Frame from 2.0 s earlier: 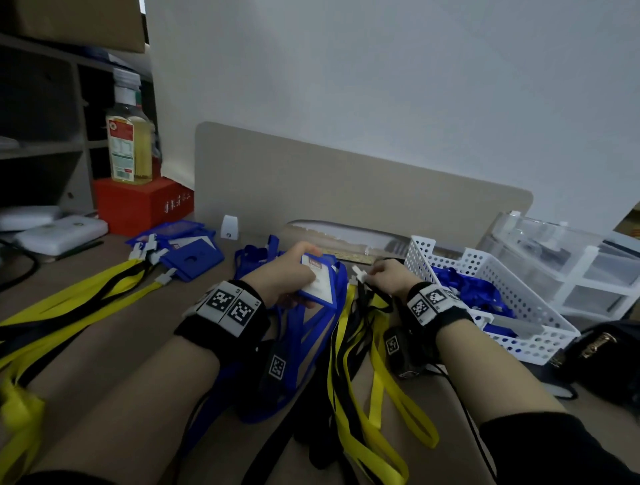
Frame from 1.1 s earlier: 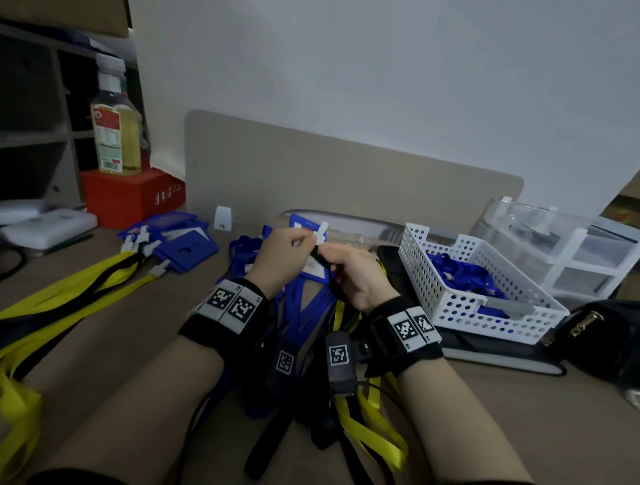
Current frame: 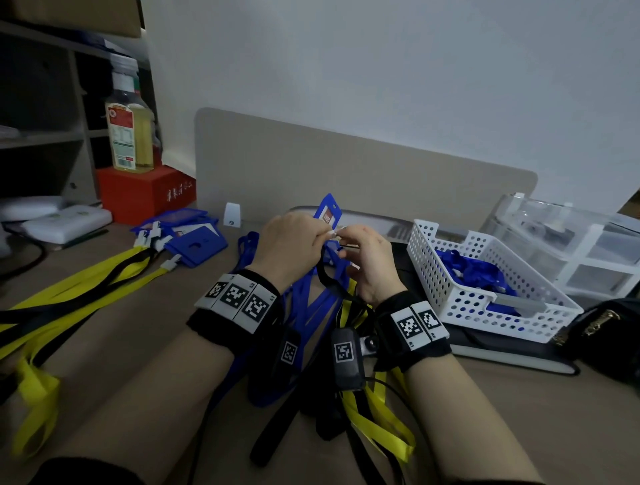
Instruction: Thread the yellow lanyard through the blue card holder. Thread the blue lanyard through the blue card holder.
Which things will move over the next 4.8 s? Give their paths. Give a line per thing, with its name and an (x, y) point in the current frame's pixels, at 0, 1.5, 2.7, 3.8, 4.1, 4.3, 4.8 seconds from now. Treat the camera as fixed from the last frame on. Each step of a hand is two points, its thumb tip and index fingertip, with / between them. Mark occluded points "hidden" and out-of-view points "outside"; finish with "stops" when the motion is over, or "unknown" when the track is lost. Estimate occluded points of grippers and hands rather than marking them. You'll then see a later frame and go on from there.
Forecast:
blue card holder: (326, 215) (326, 249) (317, 242) (344, 194) (303, 184) (258, 188) (183, 213)
black lanyard with white clip: (338, 300) (334, 305) (333, 312) (318, 296) (270, 296) (189, 302) (46, 292)
left hand: (330, 225)/(319, 238) (315, 255)/(338, 209) (299, 233)/(330, 226) (314, 215)/(317, 242) (253, 192)/(261, 217) (173, 207)/(179, 232) outside
right hand: (338, 232)/(339, 233) (357, 239)/(360, 239) (339, 236)/(335, 236) (344, 203)/(338, 209) (304, 191)/(302, 192) (259, 193)/(260, 196) (182, 216)/(186, 217)

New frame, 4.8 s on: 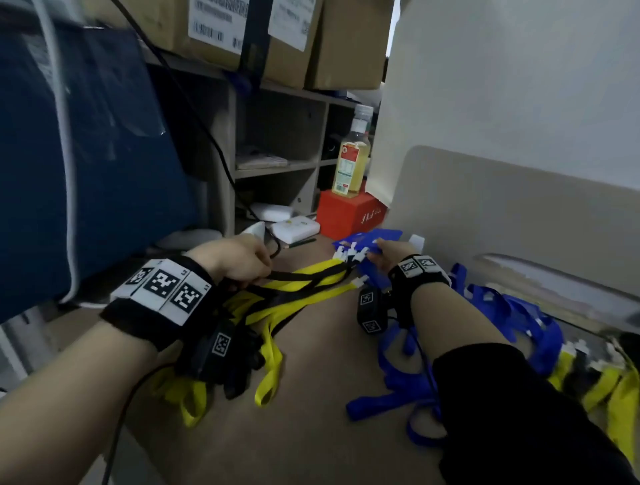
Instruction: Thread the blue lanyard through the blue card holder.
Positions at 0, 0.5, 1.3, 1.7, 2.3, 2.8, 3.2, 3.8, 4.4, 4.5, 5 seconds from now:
blue card holder: (381, 240) (365, 241) stops
black lanyard with white clip: (275, 277) (272, 290) stops
blue card holder: hidden hidden hidden hidden hidden (518, 325) (505, 318) (549, 252) (538, 305) (545, 309) (545, 315)
blue lanyard: hidden hidden hidden hidden hidden hidden (487, 359) (509, 329) (496, 377) (500, 383) (515, 383)
bunch of blue lanyards: (470, 335) (470, 335) (470, 335) (470, 335) (480, 333) (474, 327) (468, 324) (478, 343) (488, 385) stops
left hand: (262, 272)/(263, 285) (274, 273)/(279, 270) (401, 281)/(395, 286) (482, 320)/(472, 323) (478, 299)/(471, 303) (468, 298)/(463, 301) (467, 296)/(465, 299) (490, 276)/(473, 288) (505, 301)/(502, 304) (511, 306)/(509, 318) (500, 276)/(496, 309)
right hand: (376, 241)/(380, 243) (370, 249)/(372, 250) (450, 270)/(448, 272) (539, 325)/(537, 325) (508, 329)/(499, 329) (466, 273)/(470, 303) (507, 335)/(517, 324) (546, 260)/(548, 263) (549, 285)/(544, 297) (560, 290)/(555, 301) (558, 305)/(557, 314)

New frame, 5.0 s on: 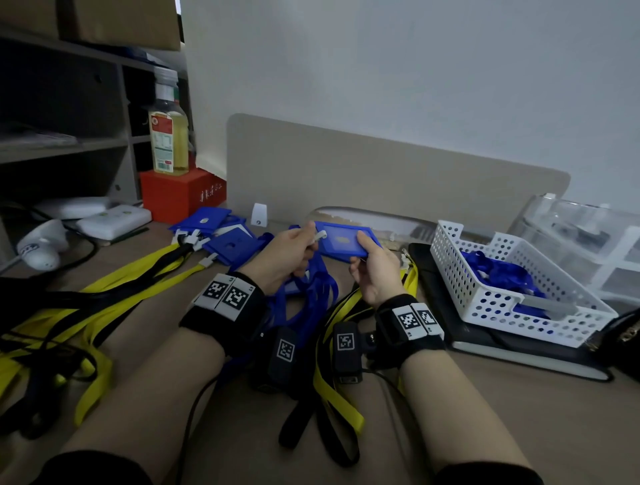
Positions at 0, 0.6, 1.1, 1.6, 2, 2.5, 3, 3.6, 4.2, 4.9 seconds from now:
blue card holder: (345, 241) (345, 235) (346, 235) (352, 238) (343, 234) (363, 228) (304, 219) (262, 195) (283, 204) (289, 198)
blue lanyard: (318, 295) (318, 295) (319, 294) (318, 291) (317, 294) (316, 290) (314, 291) (319, 279) (335, 277) (344, 281)
left hand: (314, 220)/(314, 247) (319, 210)/(320, 239) (322, 230)/(324, 242) (309, 233)/(305, 244) (311, 221)/(299, 236) (314, 203)/(313, 228) (314, 207)/(326, 226) (268, 183)/(281, 196) (287, 189)/(300, 207) (289, 182)/(303, 196)
right hand: (358, 233)/(358, 240) (353, 230)/(350, 234) (359, 231)/(358, 234) (366, 228)/(367, 235) (359, 225)/(355, 233) (378, 231)/(369, 235) (335, 223)/(310, 230) (319, 235)/(331, 255) (331, 235)/(328, 218) (323, 240)/(319, 255)

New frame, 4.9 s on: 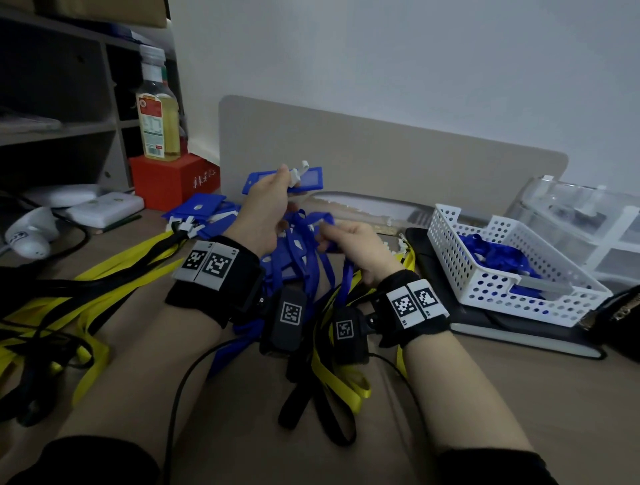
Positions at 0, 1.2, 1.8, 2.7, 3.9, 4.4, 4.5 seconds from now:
blue card holder: (284, 180) (362, 210) (354, 225) (338, 243) (326, 258) (322, 248) (322, 248)
blue lanyard: (342, 265) (487, 255) (497, 258) stops
black lanyard with white clip: hidden (352, 290) (352, 290) (327, 290) (322, 306) (333, 299) (335, 298)
left hand: (284, 165)/(298, 180) (367, 193)/(383, 212) (358, 201)/(348, 219) (341, 241)/(340, 217) (348, 236)/(328, 250) (326, 211)/(324, 230) (325, 211)/(323, 228)
right hand: (319, 224)/(316, 239) (475, 229)/(471, 237) (377, 234)/(376, 239) (356, 251)/(368, 249) (318, 215)/(323, 231) (335, 219)/(329, 216) (335, 221)/(328, 216)

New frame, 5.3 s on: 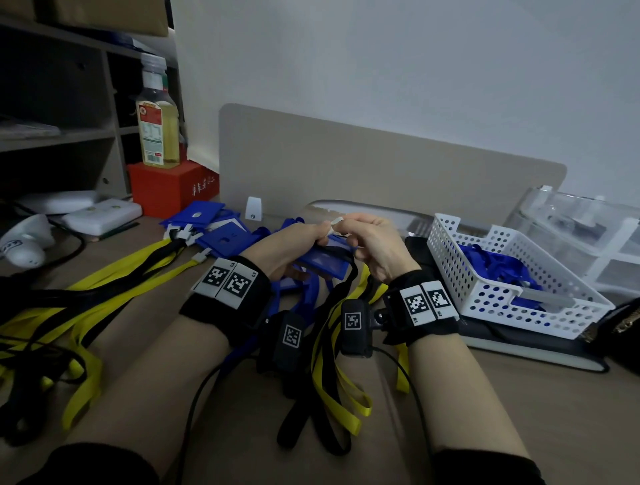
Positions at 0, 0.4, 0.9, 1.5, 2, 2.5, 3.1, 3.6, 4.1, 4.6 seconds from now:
blue card holder: (327, 258) (317, 235) (322, 235) (326, 226) (325, 227) (325, 225) (314, 227) (327, 205) (351, 207) (288, 178)
black lanyard with white clip: (330, 315) (325, 304) (330, 304) (329, 306) (328, 304) (333, 300) (326, 302) (330, 294) (284, 280) (166, 254)
left hand: (328, 219)/(324, 242) (320, 219)/(328, 228) (319, 237)/(323, 235) (305, 226)/(317, 230) (303, 227)/(315, 228) (309, 225)/(328, 213) (291, 217)/(315, 217) (289, 192)/(290, 172) (313, 214)/(318, 237) (194, 158)/(204, 176)
right hand: (336, 227)/(336, 227) (354, 221)/(357, 223) (358, 219)/(366, 223) (347, 216)/(349, 219) (349, 219)/(351, 222) (348, 217)/(343, 223) (342, 205)/(333, 219) (340, 208)/(342, 221) (351, 211)/(342, 215) (293, 184)/(285, 183)

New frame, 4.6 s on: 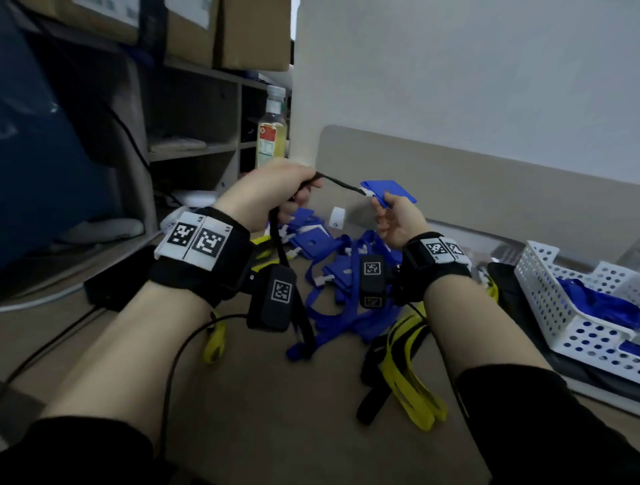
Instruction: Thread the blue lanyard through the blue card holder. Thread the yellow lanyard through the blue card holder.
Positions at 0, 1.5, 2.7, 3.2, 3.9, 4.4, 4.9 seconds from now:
blue card holder: (388, 192) (295, 217) (290, 212) (281, 210) (289, 211) stops
black lanyard with white clip: (280, 245) (195, 272) (215, 268) stops
bunch of blue lanyards: (345, 300) (345, 300) (345, 300) (345, 300) (345, 300) (345, 300) (362, 299)
left hand: (316, 170)/(322, 185) (161, 261)/(170, 257) (251, 244)/(242, 239) (256, 235)/(245, 239) (291, 225)/(286, 232) (363, 250)/(354, 257) (357, 275)/(347, 264)
right hand: (384, 198)/(377, 197) (302, 235)/(307, 240) (285, 225)/(310, 233) (279, 219)/(314, 213) (300, 206)/(320, 219) (373, 236)/(376, 239) (357, 261)/(362, 241)

